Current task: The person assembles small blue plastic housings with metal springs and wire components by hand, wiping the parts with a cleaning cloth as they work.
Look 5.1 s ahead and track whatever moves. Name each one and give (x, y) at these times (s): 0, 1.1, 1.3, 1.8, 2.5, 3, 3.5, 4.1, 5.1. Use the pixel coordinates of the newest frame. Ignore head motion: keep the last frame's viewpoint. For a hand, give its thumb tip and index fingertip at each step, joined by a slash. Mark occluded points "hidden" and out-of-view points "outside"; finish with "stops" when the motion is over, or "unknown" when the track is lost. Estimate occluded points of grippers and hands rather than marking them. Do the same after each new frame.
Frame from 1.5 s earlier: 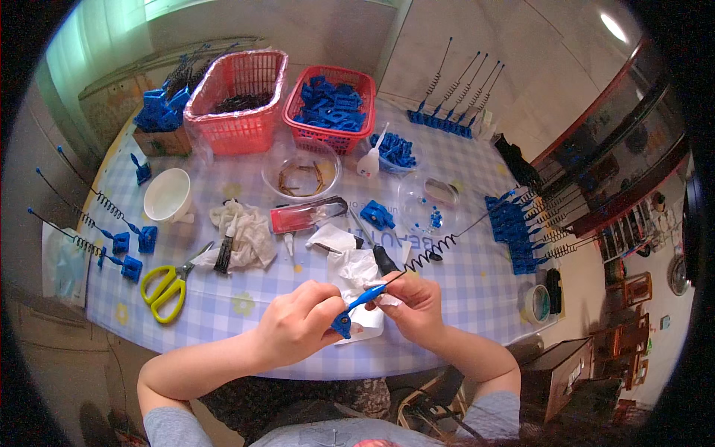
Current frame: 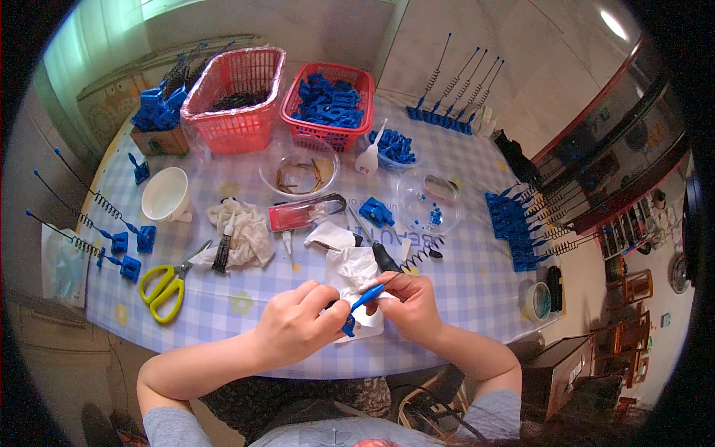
blue clip with spring wire: (420, 255) (418, 253) (419, 253) (419, 253) (419, 254) (421, 253) (421, 254) (431, 261) (428, 296)
left hand: (340, 325)/(342, 307) (340, 328)/(341, 309) (342, 334)/(339, 303) (340, 334)/(343, 304) (336, 321)/(342, 311) (344, 334)/(340, 302) (345, 335)/(339, 300) (355, 341)/(340, 289) (344, 316)/(341, 301)

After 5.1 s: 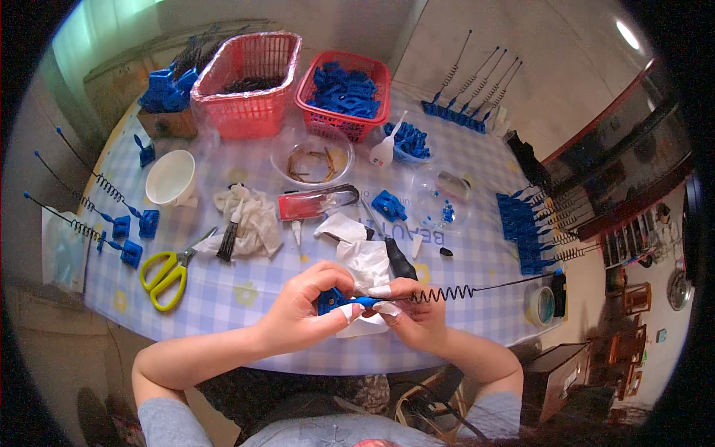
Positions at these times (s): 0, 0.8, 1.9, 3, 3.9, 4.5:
blue clip with spring wire: (440, 295) (438, 303) (435, 311) (435, 311) (451, 282) (453, 278)
left hand: (354, 312)/(351, 296) (358, 315)/(344, 303) (354, 312)/(341, 306) (353, 308)/(343, 307) (352, 301)/(359, 274) (357, 320)/(355, 262)
right hand: (379, 311)/(378, 294) (377, 313)/(374, 300) (373, 315)/(371, 303) (375, 315)/(370, 302) (391, 301)/(389, 283) (391, 295)/(392, 281)

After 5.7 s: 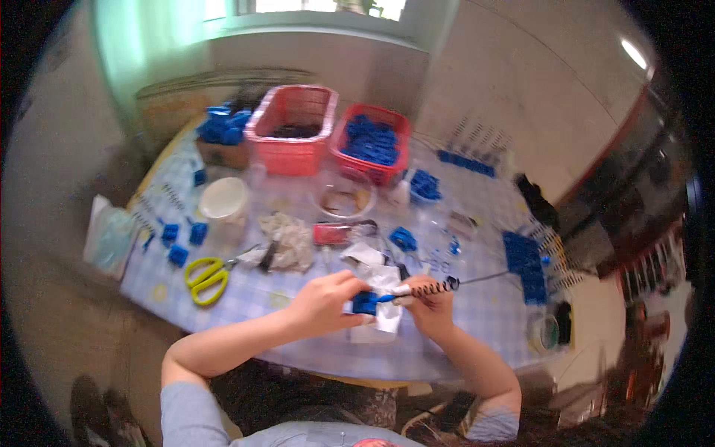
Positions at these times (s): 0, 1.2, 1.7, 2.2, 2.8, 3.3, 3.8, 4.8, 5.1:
blue clip with spring wire: (430, 288) (124, 240) stops
blue clip with spring wire: (456, 136) (456, 136) (456, 136) (456, 136) (456, 136) (456, 136) (456, 136) (473, 113) (476, 150)
left hand: (366, 319)/(363, 292) (167, 267)/(151, 260) (168, 264)/(154, 256) (167, 263)/(149, 254) (168, 263)/(146, 252) (159, 261)/(140, 248) (152, 264)/(131, 252) (348, 227)/(338, 172) (396, 223)/(381, 164)
right hand: (398, 299)/(399, 292) (385, 293)/(379, 283) (378, 303)/(373, 294) (376, 304)/(370, 294) (376, 311)/(370, 300) (369, 313)/(367, 302) (457, 166)/(457, 159) (474, 117)/(478, 110) (478, 158)/(492, 143)

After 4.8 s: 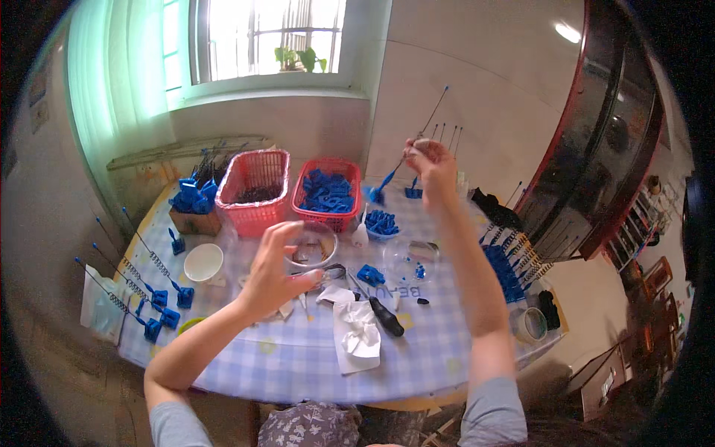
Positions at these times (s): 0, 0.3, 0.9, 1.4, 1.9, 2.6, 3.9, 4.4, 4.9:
blue clip with spring wire: (411, 149) (415, 183) (419, 208) (421, 208) (409, 207) (400, 204) (410, 222) (407, 207) (490, 212)
left hand: (317, 272)/(300, 226) (357, 261)/(336, 213) (344, 284)/(334, 241) (347, 284)/(329, 235) (344, 283)/(330, 242) (307, 243)/(331, 243) (306, 231)/(337, 250) (338, 262)/(335, 231) (338, 264)/(342, 255)
right hand: (413, 152)/(415, 144) (414, 189)/(426, 172) (422, 210)/(420, 196) (418, 209)/(418, 192) (364, 243)/(358, 239) (390, 222)/(381, 206) (504, 187)/(496, 182) (406, 202)/(401, 188) (483, 212)/(489, 210)

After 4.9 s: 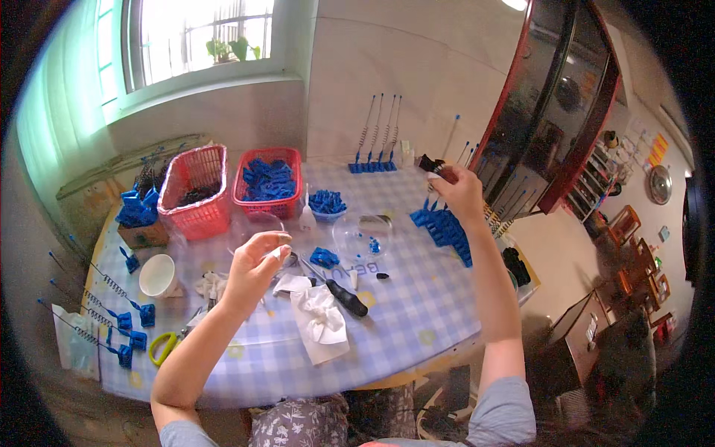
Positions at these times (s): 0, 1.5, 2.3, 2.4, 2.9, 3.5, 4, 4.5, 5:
blue clip with spring wire: (438, 175) (483, 220) (494, 232) stops
blue clip with spring wire: (363, 136) (363, 136) (363, 136) (363, 136) (363, 136) (363, 134) (362, 126) (348, 187) (353, 193)
left hand: (286, 251)/(289, 241) (289, 253)/(294, 250) (286, 256)/(292, 252) (287, 255)/(292, 252) (295, 263)/(299, 258) (298, 282)/(299, 276) (293, 265)/(287, 245) (314, 276)/(286, 232) (297, 279)/(305, 256)
right hand: (431, 176)/(437, 174) (469, 226)/(484, 212) (470, 267)/(475, 261) (469, 265)/(474, 260) (416, 234)/(421, 226) (352, 152)/(354, 136) (356, 136)/(355, 126) (346, 201)/(355, 192) (323, 250)/(315, 238)

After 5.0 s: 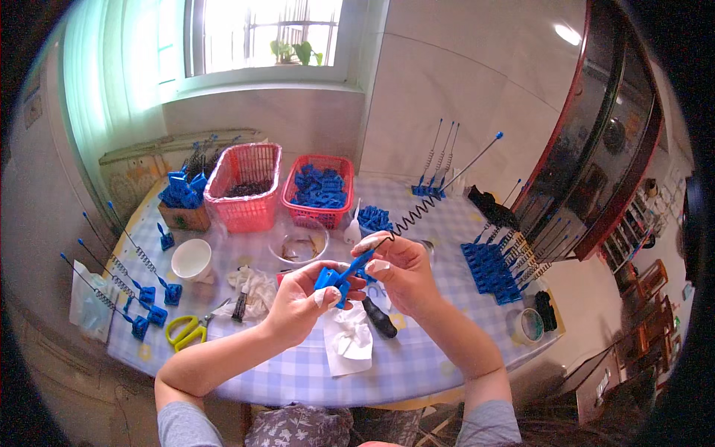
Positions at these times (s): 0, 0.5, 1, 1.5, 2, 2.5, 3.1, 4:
blue clip with spring wire: (413, 216) (421, 235) (431, 240) (426, 237) (424, 232) (423, 230) (428, 218) (511, 262)
left hand: (338, 289)/(348, 269) (356, 316)/(338, 265) (358, 318)/(338, 279) (337, 301)/(342, 298) (337, 298)/(334, 285) (344, 297)/(328, 259) (322, 267)/(310, 224) (339, 273)/(349, 265)
right hand: (368, 266)/(362, 253) (365, 279)/(363, 262) (367, 291)/(361, 274) (374, 285)/(364, 270) (428, 230)/(411, 225) (425, 228)/(408, 221) (503, 187)/(491, 180) (541, 221)/(537, 220)

